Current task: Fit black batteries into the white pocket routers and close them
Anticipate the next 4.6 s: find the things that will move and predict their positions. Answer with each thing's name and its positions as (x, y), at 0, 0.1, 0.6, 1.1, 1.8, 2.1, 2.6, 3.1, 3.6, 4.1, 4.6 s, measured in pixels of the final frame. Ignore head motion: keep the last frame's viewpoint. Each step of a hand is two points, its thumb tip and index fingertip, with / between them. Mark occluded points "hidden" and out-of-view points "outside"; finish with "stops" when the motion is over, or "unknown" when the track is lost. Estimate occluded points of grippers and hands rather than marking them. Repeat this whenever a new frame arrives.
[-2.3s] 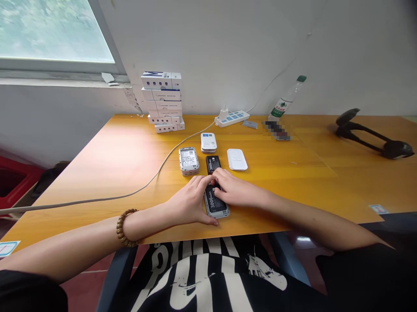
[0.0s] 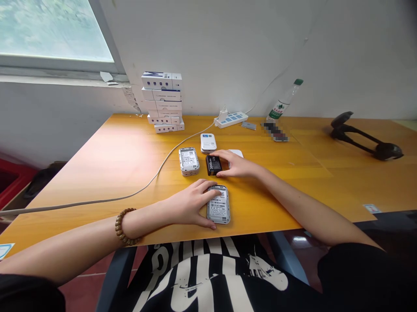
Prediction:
white pocket router: (218, 205) (217, 205) (188, 152) (188, 156) stops
white pocket router: (208, 141) (208, 141) (208, 141) (208, 141) (207, 142) (208, 139) (209, 181) (211, 192) (212, 196) stops
white router back cover: hidden hidden hidden hidden hidden hidden hidden hidden hidden (214, 195) (224, 197)
left hand: (216, 233)/(224, 196) (215, 232)/(224, 194) (190, 166)/(184, 142) (191, 169)/(186, 147) (190, 169)/(186, 146) (191, 163)/(185, 140) (217, 212)/(212, 169) (220, 216)/(217, 182) (220, 217)/(215, 181) (215, 215)/(213, 179) (216, 219)/(215, 188)
right hand: (216, 175)/(207, 155) (216, 175)/(207, 155) (217, 175)/(207, 154) (216, 158)/(210, 143) (207, 153)/(200, 135) (208, 151)/(201, 128) (213, 211)/(212, 177) (218, 213)/(205, 167) (220, 217)/(203, 173) (215, 217)/(201, 174) (233, 208)/(216, 179)

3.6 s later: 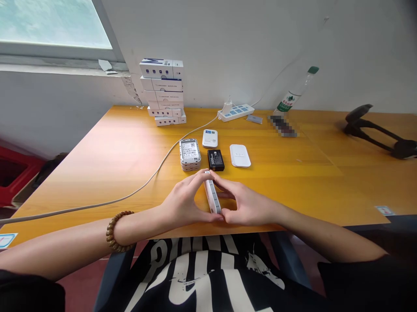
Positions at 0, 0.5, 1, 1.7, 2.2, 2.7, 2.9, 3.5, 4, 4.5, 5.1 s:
white pocket router: (212, 193) (211, 193) (212, 196) (214, 196) (214, 196) (214, 196) (214, 195) (214, 195) (217, 200) stops
white router back cover: hidden (216, 194) (226, 196) (238, 158) stops
black battery: hidden hidden hidden (213, 195) (214, 195) (214, 194) (214, 193) (214, 192) (216, 197) (220, 203) (217, 152)
left hand: (220, 215)/(217, 178) (215, 213)/(215, 176) (217, 217)/(217, 185) (207, 219)/(216, 188) (209, 221)/(220, 185) (210, 222)/(218, 179) (210, 221)/(218, 177) (211, 222)/(217, 172) (213, 227)/(219, 174) (215, 226)/(217, 183) (215, 225)/(218, 190)
right hand: (220, 214)/(204, 169) (215, 215)/(202, 170) (235, 206)/(218, 175) (245, 176)/(231, 147) (241, 169)/(231, 139) (241, 169)/(231, 140) (241, 170)/(230, 141) (220, 178)/(221, 175) (208, 188)/(214, 186) (226, 209)/(231, 198) (216, 147)/(215, 143)

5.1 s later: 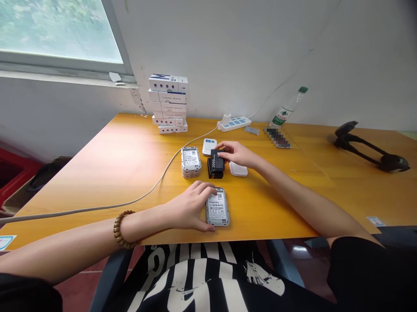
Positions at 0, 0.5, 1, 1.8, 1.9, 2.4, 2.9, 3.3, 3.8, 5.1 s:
white pocket router: (218, 206) (192, 151) (190, 156) stops
white pocket router: (209, 146) (209, 146) (209, 146) (209, 146) (209, 146) (209, 146) (209, 146) (209, 146) (209, 146) (219, 148)
left hand: (213, 232)/(217, 197) (193, 169)/(185, 143) (189, 169)/(185, 145) (190, 169)/(189, 144) (190, 169)/(189, 144) (190, 169)/(189, 144) (191, 170)/(189, 144) (191, 170)/(189, 144) (190, 167)/(186, 141) (212, 209)/(210, 207)
right hand: (216, 156)/(215, 152) (218, 177)/(209, 156) (219, 177)/(207, 157) (219, 177)/(205, 155) (219, 177)/(205, 155) (217, 178)/(205, 155) (217, 178)/(206, 154) (217, 179)/(205, 155) (216, 179)/(204, 154) (220, 166)/(212, 143)

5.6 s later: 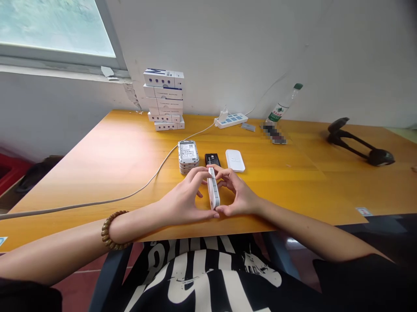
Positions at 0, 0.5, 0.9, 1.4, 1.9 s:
white pocket router: (213, 188) (208, 193) stops
white router back cover: hidden hidden hidden (210, 191) (220, 192)
left hand: (219, 214)/(215, 180) (211, 213)/(210, 183) (211, 210)/(211, 183) (210, 209)/(211, 182) (206, 211)/(214, 184)
right hand: (215, 212)/(217, 182) (214, 211)/(206, 185) (214, 212)/(203, 183) (211, 211)/(199, 178) (227, 201)/(216, 182)

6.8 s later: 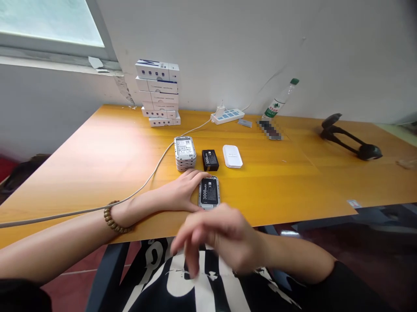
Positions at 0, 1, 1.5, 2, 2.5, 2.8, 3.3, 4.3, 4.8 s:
white pocket router: (209, 192) (209, 195) (209, 192) (211, 192) (184, 141) (183, 145) stops
black battery: (209, 191) (207, 192) (213, 198) (212, 149) (209, 157) stops
left hand: (206, 212)/(211, 179) (208, 219)/(210, 171) (208, 216)/(208, 175) (209, 217)/(213, 182) (186, 160)/(178, 132) (184, 158)/(176, 134) (184, 157)/(180, 136) (171, 140)/(173, 142) unknown
right hand: (195, 213)/(173, 231) (206, 180)/(207, 182) (215, 208)/(221, 194) (212, 144)/(209, 141) (212, 170)/(202, 150) (212, 169)/(202, 151) (211, 166)/(203, 148) (231, 138)/(227, 135) (231, 138)/(227, 135)

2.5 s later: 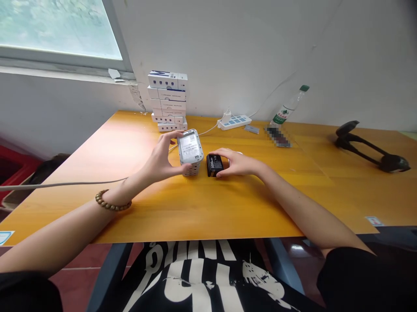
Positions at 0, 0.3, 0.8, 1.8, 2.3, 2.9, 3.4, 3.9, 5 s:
left hand: (191, 165)/(184, 138) (189, 163)/(183, 140) (189, 162)/(186, 141) (178, 145)/(179, 147) unknown
right hand: (217, 176)/(207, 156) (216, 175)/(207, 157) (216, 172)/(209, 153) (237, 144)/(233, 142) (237, 145)/(234, 141) (237, 145)/(234, 140) (237, 145)/(233, 140) (238, 144)/(239, 147) (242, 145)/(237, 146)

